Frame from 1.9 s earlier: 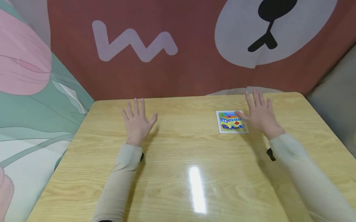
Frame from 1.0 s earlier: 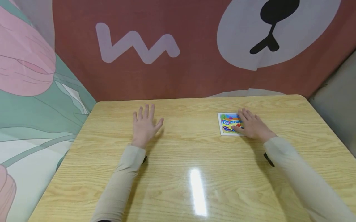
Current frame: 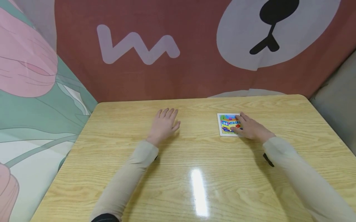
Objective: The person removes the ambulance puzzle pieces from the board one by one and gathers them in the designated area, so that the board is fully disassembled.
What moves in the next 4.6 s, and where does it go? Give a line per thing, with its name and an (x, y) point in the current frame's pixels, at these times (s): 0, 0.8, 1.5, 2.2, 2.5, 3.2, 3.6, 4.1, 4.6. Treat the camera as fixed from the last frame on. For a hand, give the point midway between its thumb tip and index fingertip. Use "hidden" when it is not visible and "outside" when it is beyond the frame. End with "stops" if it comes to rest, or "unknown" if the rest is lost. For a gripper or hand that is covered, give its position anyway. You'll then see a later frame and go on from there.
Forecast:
white ambulance puzzle board: (233, 125) (227, 125) (222, 126) (216, 128) (211, 129) (205, 131) (202, 132) (197, 132) (196, 131)
green and blue corner puzzle piece: (224, 118) (218, 118) (214, 118) (207, 121) (203, 121) (197, 124) (194, 125) (189, 124) (188, 124)
blue puzzle piece with pink patch: (231, 118) (225, 118) (221, 119) (214, 121) (210, 122) (204, 124) (201, 124) (196, 124) (195, 123)
left hand: (180, 116) (204, 124) (212, 133) (205, 137) (202, 134) (196, 130) (194, 131) (190, 131) unknown
right hand: (235, 122) (230, 125) (226, 125) (220, 128) unknown

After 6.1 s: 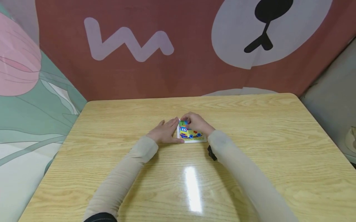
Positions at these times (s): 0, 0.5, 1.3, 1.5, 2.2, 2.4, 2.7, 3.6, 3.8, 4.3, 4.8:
green and blue corner puzzle piece: (184, 123) (184, 123) (184, 123) (184, 123) (184, 123) (184, 122) (184, 123) (184, 122) (183, 122) (184, 120) (193, 116)
right hand: (184, 123) (185, 124) (184, 124) (184, 124) (184, 124) (184, 123) (184, 123) (184, 123) (184, 123) (185, 120) (195, 116)

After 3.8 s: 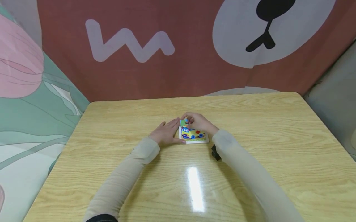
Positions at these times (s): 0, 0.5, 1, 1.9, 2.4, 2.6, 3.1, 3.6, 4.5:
green and blue corner puzzle piece: (185, 122) (185, 120) (195, 117) (215, 116) (218, 116) (219, 117) stops
right hand: (185, 123) (187, 120) (197, 116) (218, 114) (221, 116) (221, 117) (222, 117) (222, 117) (209, 115)

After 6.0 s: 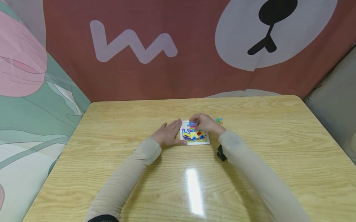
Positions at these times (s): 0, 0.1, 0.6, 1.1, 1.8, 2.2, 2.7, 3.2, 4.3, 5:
blue puzzle piece with pink patch: (192, 125) (192, 125) (192, 125) (192, 125) (193, 124) (193, 124) (193, 125) (193, 124) (195, 123) (208, 118)
right hand: (193, 125) (193, 126) (194, 126) (193, 126) (194, 126) (194, 126) (194, 126) (193, 127) (195, 123) (212, 117)

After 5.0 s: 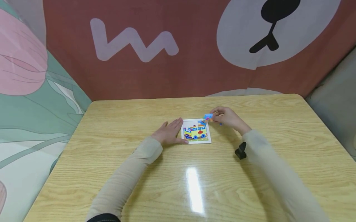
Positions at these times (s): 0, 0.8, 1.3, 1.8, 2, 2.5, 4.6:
blue puzzle piece with pink patch: (209, 117) (227, 115) (230, 118) stops
right hand: (213, 115) (232, 112) (236, 115) (237, 116) (237, 117) (237, 117) (203, 124)

